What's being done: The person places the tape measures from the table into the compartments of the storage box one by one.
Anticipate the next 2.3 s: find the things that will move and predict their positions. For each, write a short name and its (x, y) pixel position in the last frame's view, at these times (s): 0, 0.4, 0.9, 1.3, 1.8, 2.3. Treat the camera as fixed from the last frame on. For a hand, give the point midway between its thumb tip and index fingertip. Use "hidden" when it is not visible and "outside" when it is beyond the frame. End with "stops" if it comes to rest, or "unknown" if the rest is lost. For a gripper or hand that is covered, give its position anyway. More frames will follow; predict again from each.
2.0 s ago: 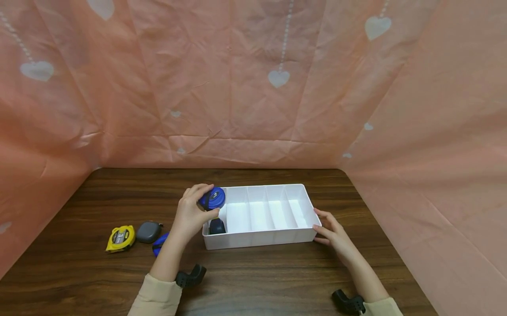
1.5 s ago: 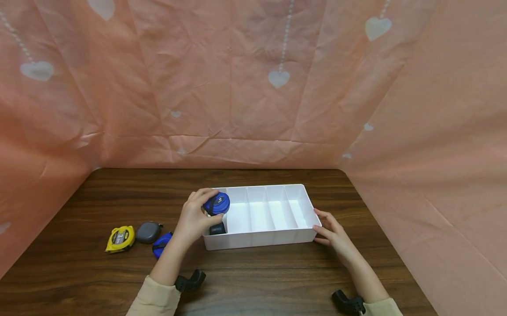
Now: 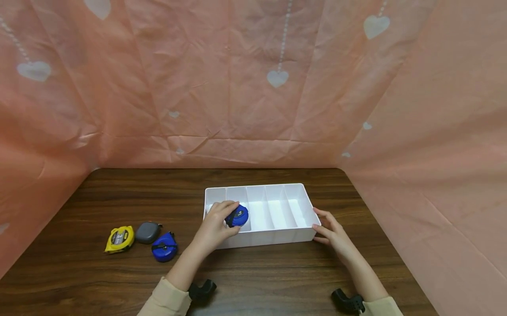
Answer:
blue tape measure: (237, 216) (238, 217) (237, 225) stops

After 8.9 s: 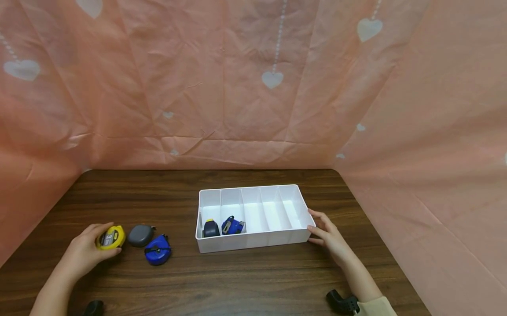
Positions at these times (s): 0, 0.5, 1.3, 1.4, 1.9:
yellow tape measure: (111, 238) (114, 234) (117, 230) (118, 229) hidden
left hand: (123, 237) (127, 233) (131, 228) (132, 228) unknown

